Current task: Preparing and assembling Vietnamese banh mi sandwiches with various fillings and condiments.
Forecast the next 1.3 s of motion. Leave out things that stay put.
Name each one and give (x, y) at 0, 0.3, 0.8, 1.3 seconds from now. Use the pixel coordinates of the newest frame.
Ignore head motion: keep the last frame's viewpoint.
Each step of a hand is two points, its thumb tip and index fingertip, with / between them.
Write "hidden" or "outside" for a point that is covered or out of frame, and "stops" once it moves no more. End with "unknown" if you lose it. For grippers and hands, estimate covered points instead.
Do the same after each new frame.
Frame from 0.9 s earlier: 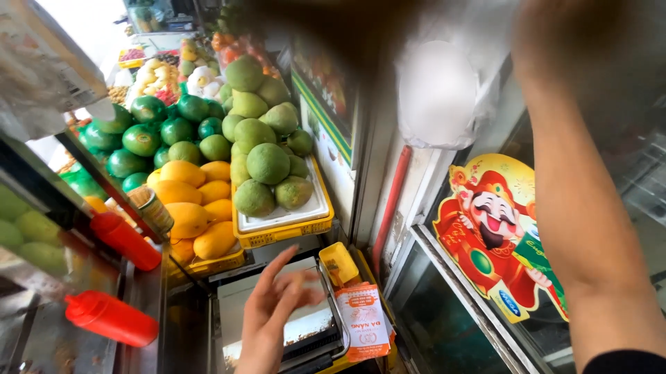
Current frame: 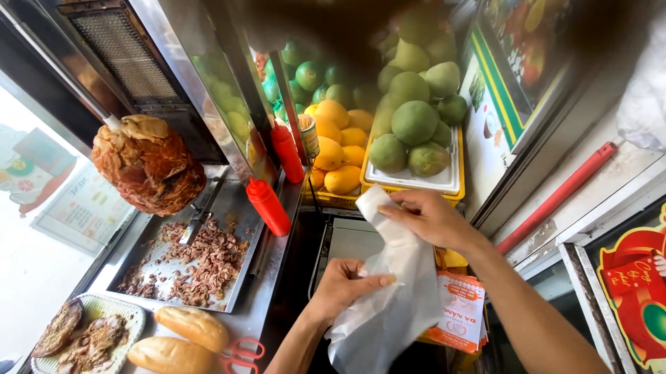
translucent white plastic bag: (393, 296) (343, 290) outside outside
translucent white plastic bag: hidden hidden (302, 301) outside
left hand: (387, 285)/(383, 291) (331, 268)/(336, 269) outside outside
right hand: (387, 215)/(383, 209) (356, 243)/(360, 217) (312, 272)/(311, 272) outside

